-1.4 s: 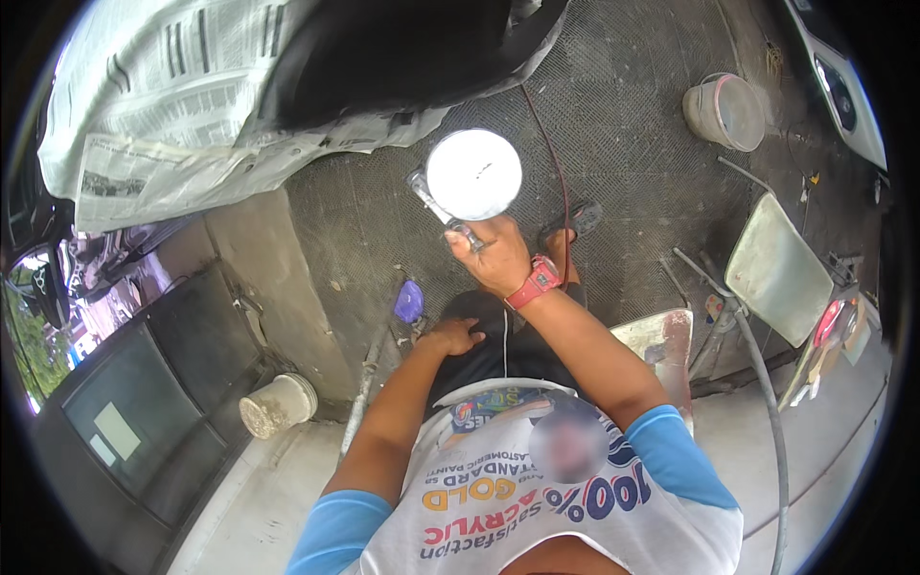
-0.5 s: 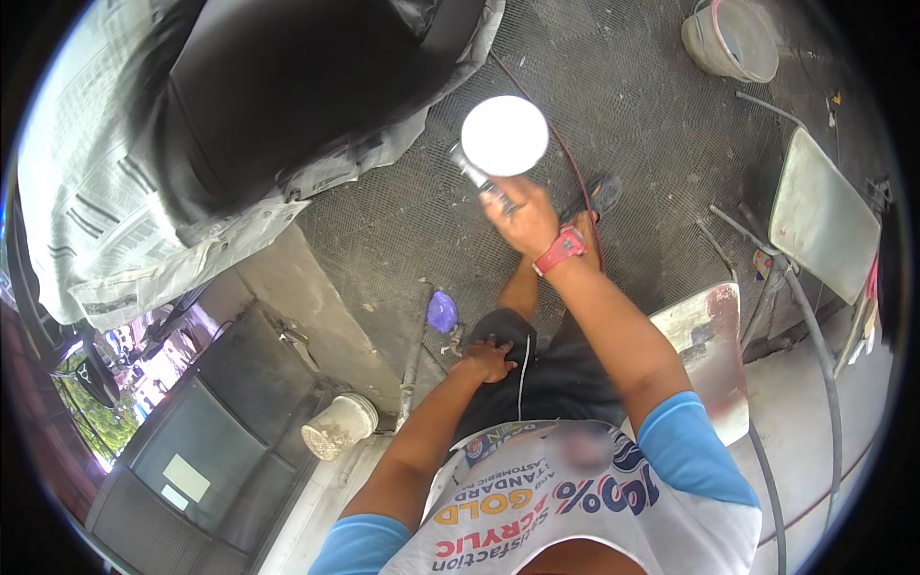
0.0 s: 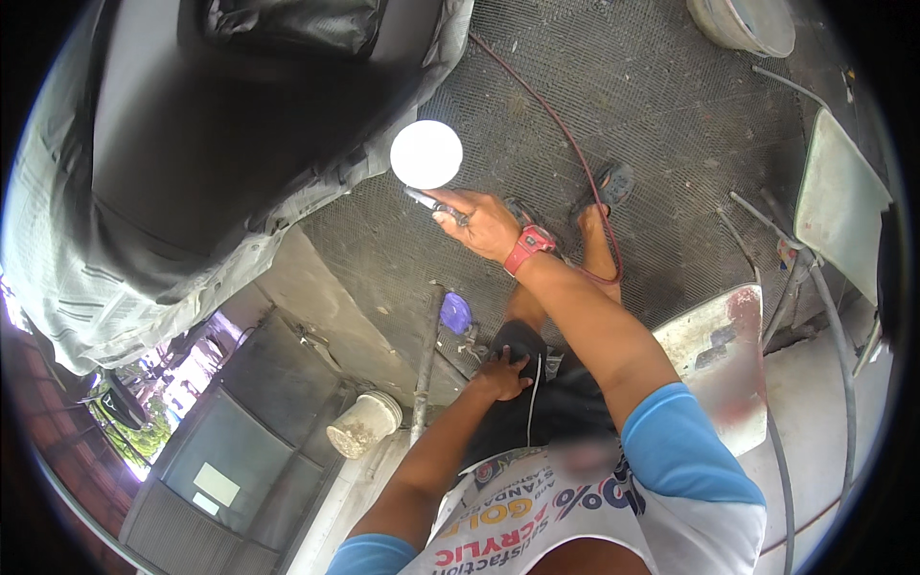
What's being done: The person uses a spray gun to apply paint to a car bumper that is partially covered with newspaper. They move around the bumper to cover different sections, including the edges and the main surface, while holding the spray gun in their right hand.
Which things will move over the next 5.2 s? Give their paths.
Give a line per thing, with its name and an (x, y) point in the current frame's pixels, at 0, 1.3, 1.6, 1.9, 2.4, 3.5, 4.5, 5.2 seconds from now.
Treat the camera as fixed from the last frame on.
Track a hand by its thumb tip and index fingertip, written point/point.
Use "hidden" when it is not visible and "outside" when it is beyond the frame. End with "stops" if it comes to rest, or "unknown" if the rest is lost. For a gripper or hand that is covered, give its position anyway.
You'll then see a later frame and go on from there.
metal spray gun with paint cup: (427, 170) (449, 7) outside outside outside hidden outside outside
left hand: (531, 381)/(527, 356) (554, 367)/(543, 341) (562, 365)/(552, 341) (570, 362)/(557, 339) (586, 355)/(572, 332) (639, 176)/(634, 138) (613, 181)/(598, 174) (703, 241)/(648, 220)
right hand: (435, 220)/(423, 192) (473, 71)/(422, 57) (491, 5)/(444, 21) outside outside unknown

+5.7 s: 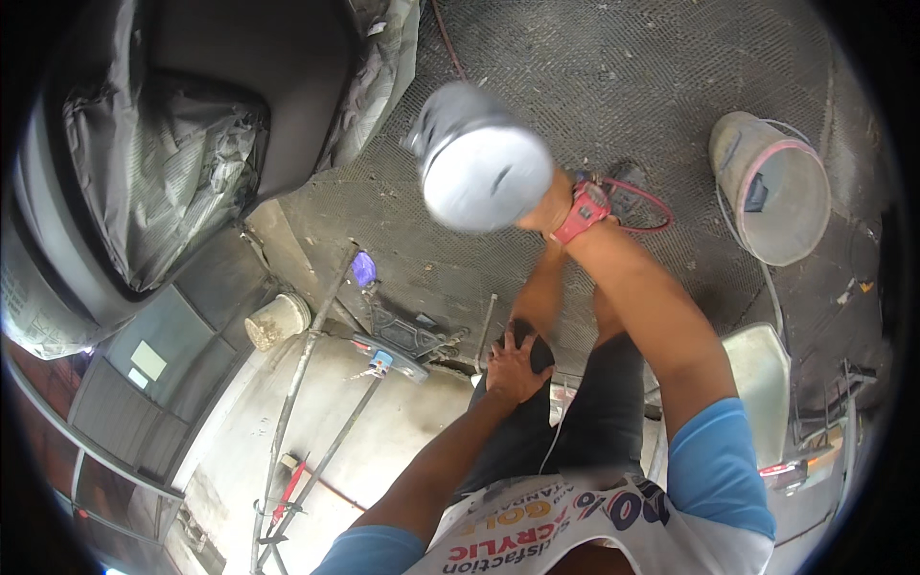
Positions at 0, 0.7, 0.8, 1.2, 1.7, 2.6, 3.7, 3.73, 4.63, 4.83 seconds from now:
metal spray gun with paint cup: (471, 161) (545, 80) (562, 62) (488, 78) (494, 82) (421, 141) (412, 144) (405, 147) outside (415, 64)
left hand: (554, 370)/(530, 330) (458, 238)/(422, 217) (454, 202)/(421, 189) (380, 156)/(350, 155) (348, 94)/(262, 76) (314, 209)/(253, 235) (520, 149)/(480, 117) (520, 148)/(480, 116) (520, 139)/(484, 107) unknown
right hand: (473, 215)/(470, 179) (520, 148)/(503, 105) (539, 133)/(513, 74) (507, 120)/(469, 95) (513, 114)/(479, 88) (452, 187)/(415, 168) (457, 199)/(415, 151) (447, 201)/(406, 154) (522, 80)/outside (473, 133)/(407, 46)

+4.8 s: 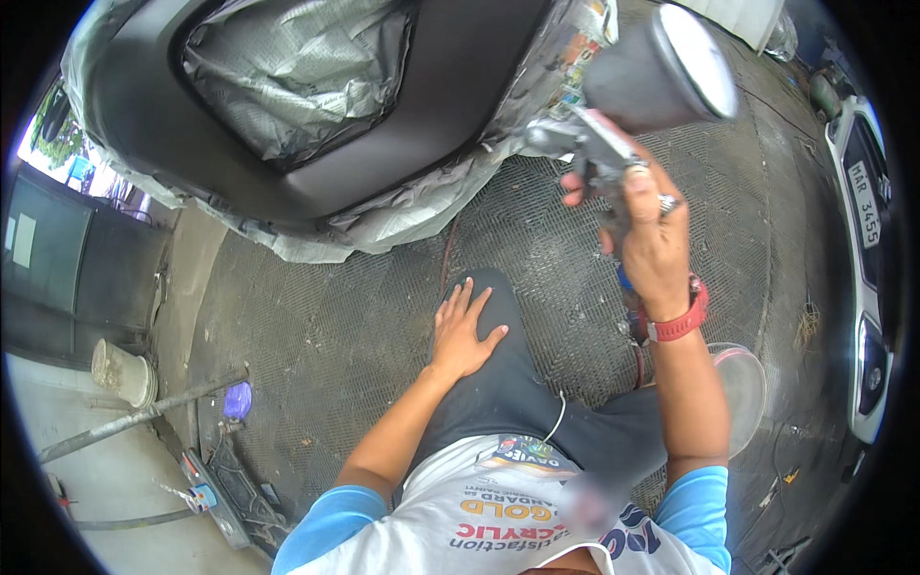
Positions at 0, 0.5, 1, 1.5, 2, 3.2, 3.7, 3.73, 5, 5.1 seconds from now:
metal spray gun with paint cup: (621, 112) (723, 44) (678, 7) outside outside outside outside stops
right hand: (642, 154)/(598, 116) (727, 65)/(680, 54) (704, 18)/(638, 19) outside outside outside outside outside outside outside

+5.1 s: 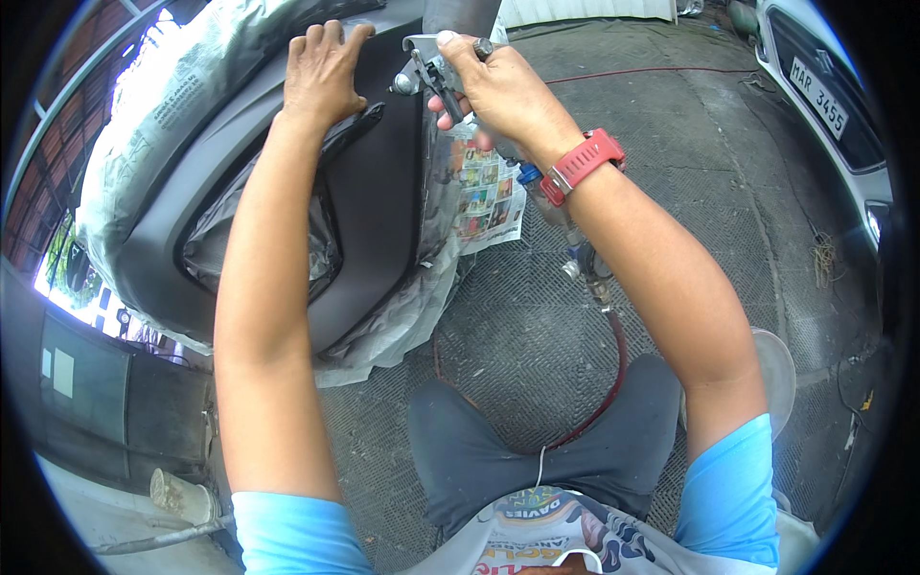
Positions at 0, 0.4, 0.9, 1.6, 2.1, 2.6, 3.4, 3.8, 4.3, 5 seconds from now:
metal spray gun with paint cup: (438, 49) (437, 52) (434, 6) (410, 28) (432, 9) outside outside (507, 5) (476, 12) outside
left hand: (354, 95)/(368, 28) (354, 95)/(372, 27) (325, 109)/(323, 97) (388, 165)/(353, 146) (419, 149)/(387, 138) (375, 162)/(385, 172) (384, 146)/(394, 143) (407, 140)/(418, 136) (383, 148)/(388, 142) (375, 144)/(384, 140)
right hand: (439, 39)/(433, 64) (440, 43)/(433, 64) outside/(433, 24) (407, 39)/(406, 56) (422, 12)/(418, 36) outside/(459, 17) outside/(513, 9) outside/(519, 41) outside/(490, 48) outside/(462, 29)

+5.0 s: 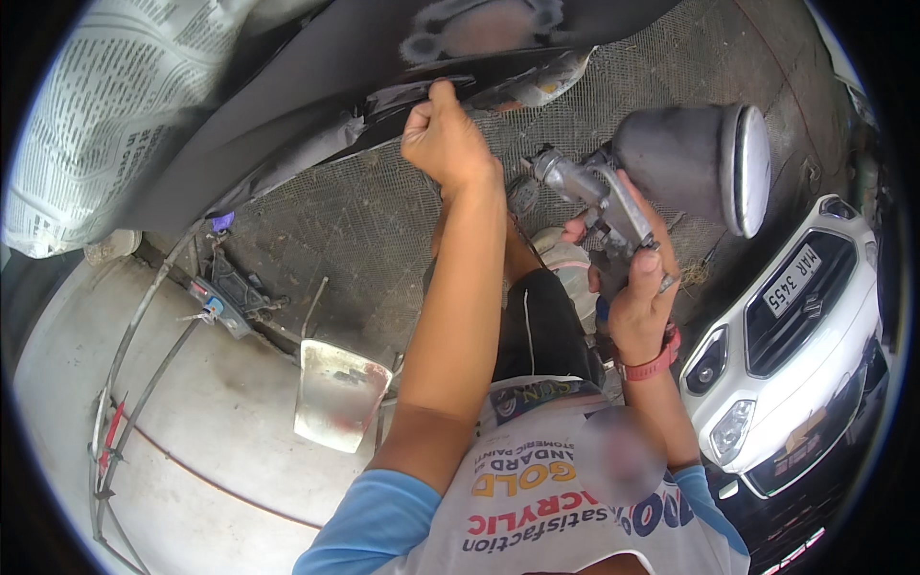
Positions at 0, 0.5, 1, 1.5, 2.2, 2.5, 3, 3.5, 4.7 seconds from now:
metal spray gun with paint cup: (650, 184) (687, 168) (661, 127) (661, 120) (643, 121) (620, 127) (701, 151) (677, 209) (748, 284)
left hand: (438, 81)/(451, 112) (453, 70)/(461, 96) (411, 249)/(414, 267) (428, 296)/(420, 295) (425, 299)/(420, 300) (428, 292)/(423, 290) (469, 281)/(460, 270) (592, 299)/(597, 298) (542, 291)/(543, 254)
right hand: (651, 242)/(611, 178) (709, 225)/(654, 164) (685, 168)/(620, 128) (685, 154)/(626, 124) (662, 162)/(607, 121) (646, 176)/(584, 130) (704, 185)/(660, 145) (651, 289)/(614, 206) (720, 372)/(682, 252)

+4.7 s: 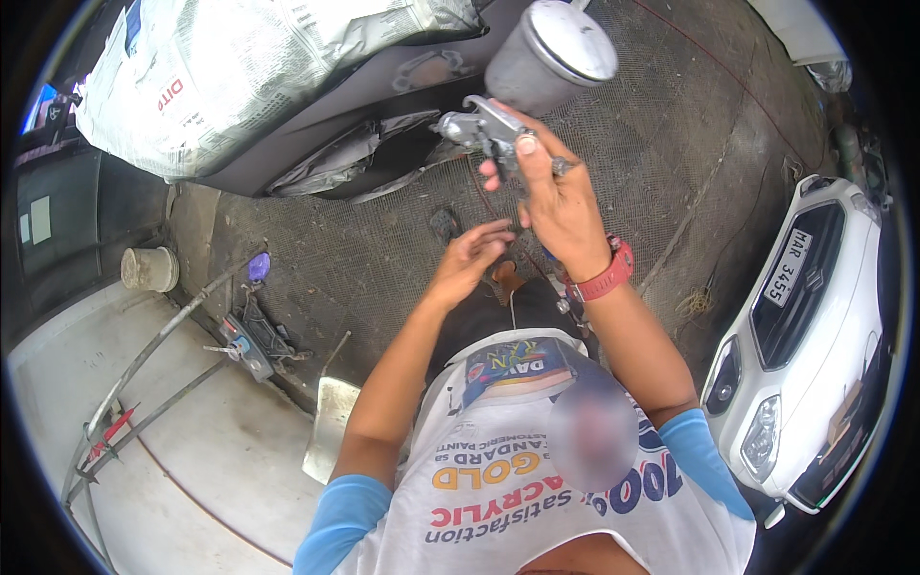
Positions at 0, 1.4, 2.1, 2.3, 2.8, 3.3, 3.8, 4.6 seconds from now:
metal spray gun with paint cup: (517, 95) (559, 45) (513, 103) (529, 98) (516, 153) (642, 102) (633, 23) (663, 0)
left hand: (501, 245)/(503, 226) (411, 326)/(401, 324) (398, 309)/(385, 302) (401, 330)/(387, 324) (399, 324)/(384, 319) (407, 321)/(391, 313) (432, 285)/(415, 278) (496, 177)/(483, 173)
right hand: (523, 131)/(494, 108) (556, 75)/(527, 57) (510, 126)/(492, 117) (526, 121)/(509, 110) (520, 197)/(510, 167) (622, 133)/(614, 103) (652, 37)/(617, 24) (678, 31)/(649, 15)

